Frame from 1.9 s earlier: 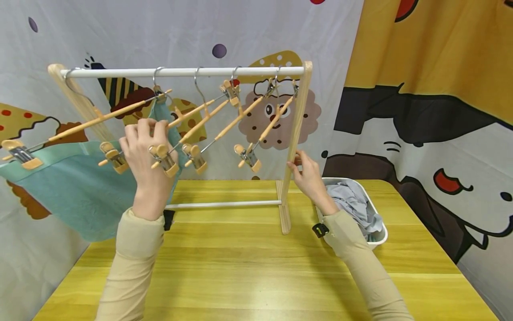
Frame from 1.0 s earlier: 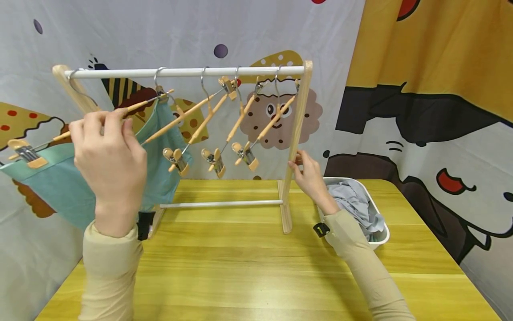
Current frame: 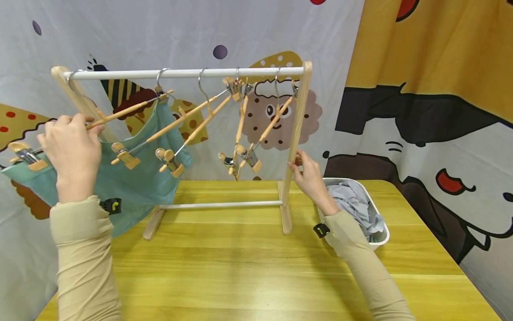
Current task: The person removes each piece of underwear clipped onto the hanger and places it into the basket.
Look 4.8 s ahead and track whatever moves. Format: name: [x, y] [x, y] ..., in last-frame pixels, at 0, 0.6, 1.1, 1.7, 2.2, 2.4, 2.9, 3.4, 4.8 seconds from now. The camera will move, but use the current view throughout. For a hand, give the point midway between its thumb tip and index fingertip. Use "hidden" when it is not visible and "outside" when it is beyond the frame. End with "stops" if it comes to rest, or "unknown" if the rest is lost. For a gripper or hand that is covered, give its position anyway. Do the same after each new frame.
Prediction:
teal underwear: [120, 183] [128, 185] [131, 186] [141, 197] [159, 210] [169, 212] [186, 220] [209, 222] [229, 238]
wooden clip hanger: [106, 119] [104, 118] [100, 117] [114, 145] [140, 165] [153, 166] [178, 175] [211, 182] [233, 200]
left hand: [92, 119] [93, 116] [88, 114] [103, 147] [133, 166] [145, 169] [172, 179] [201, 188] [225, 201]
right hand: [291, 158] [291, 158] [291, 158] [291, 158] [291, 159] [291, 160] [294, 162] [292, 167] [286, 192]

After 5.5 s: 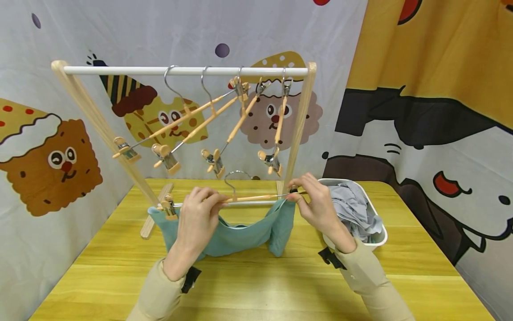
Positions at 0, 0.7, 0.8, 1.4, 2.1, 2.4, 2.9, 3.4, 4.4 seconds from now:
teal underwear: [231, 237] [231, 238] [231, 238] [231, 242] [232, 253] stops
wooden clip hanger: [236, 199] [235, 199] [235, 199] [234, 199] [249, 204] [250, 207] [259, 205] stops
left hand: [228, 201] [227, 201] [227, 201] [227, 201] [243, 205] [233, 197] [204, 195] [206, 203] [205, 204]
right hand: [289, 192] [288, 192] [288, 192] [288, 192] [260, 202] [263, 205] [271, 202] stops

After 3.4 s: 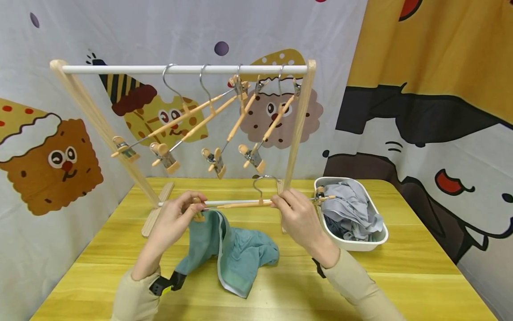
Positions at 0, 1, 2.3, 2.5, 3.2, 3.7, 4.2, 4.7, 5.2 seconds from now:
teal underwear: [229, 251] [228, 251] [227, 252] [227, 252] [232, 260] [232, 260] [232, 260] [232, 264] [229, 268]
wooden clip hanger: [261, 204] [261, 203] [260, 202] [260, 203] [259, 203] [252, 204] [244, 204] stops
left hand: [206, 202] [205, 203] [203, 203] [202, 203] [206, 202] [235, 205] [230, 208] stops
right hand: [272, 200] [272, 201] [272, 201] [272, 201] [270, 201] [263, 203] [240, 225] [217, 272] [235, 266]

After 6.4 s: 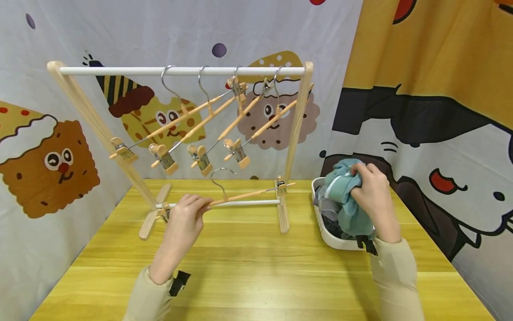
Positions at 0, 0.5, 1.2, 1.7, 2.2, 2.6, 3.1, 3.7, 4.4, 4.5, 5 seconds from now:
teal underwear: [347, 198] [341, 207] [353, 204] stops
wooden clip hanger: [226, 200] [224, 200] [208, 194] [200, 192] [164, 176] [144, 166] [147, 169] [125, 157] [111, 110] [116, 109] [122, 116]
left hand: [211, 204] [210, 204] [194, 200] [184, 199] [148, 184] [128, 173] [131, 176] [112, 162] [90, 115] [94, 115] [102, 117]
right hand: [358, 181] [349, 200] [311, 169] [291, 156] stops

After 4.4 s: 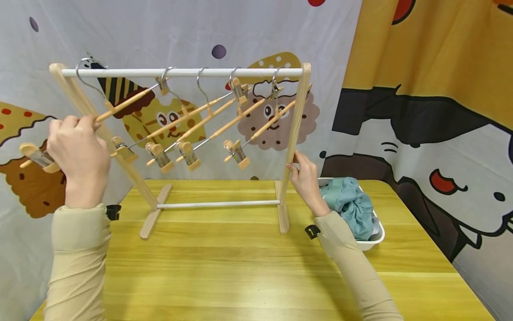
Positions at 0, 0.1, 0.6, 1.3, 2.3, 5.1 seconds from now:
wooden clip hanger: [112, 111] [117, 110] [123, 117] stops
left hand: [92, 117] [95, 116] [104, 118] [134, 143] [230, 184] [328, 232]
right hand: [290, 156] [290, 156] [289, 156] [290, 156] [297, 167] unknown

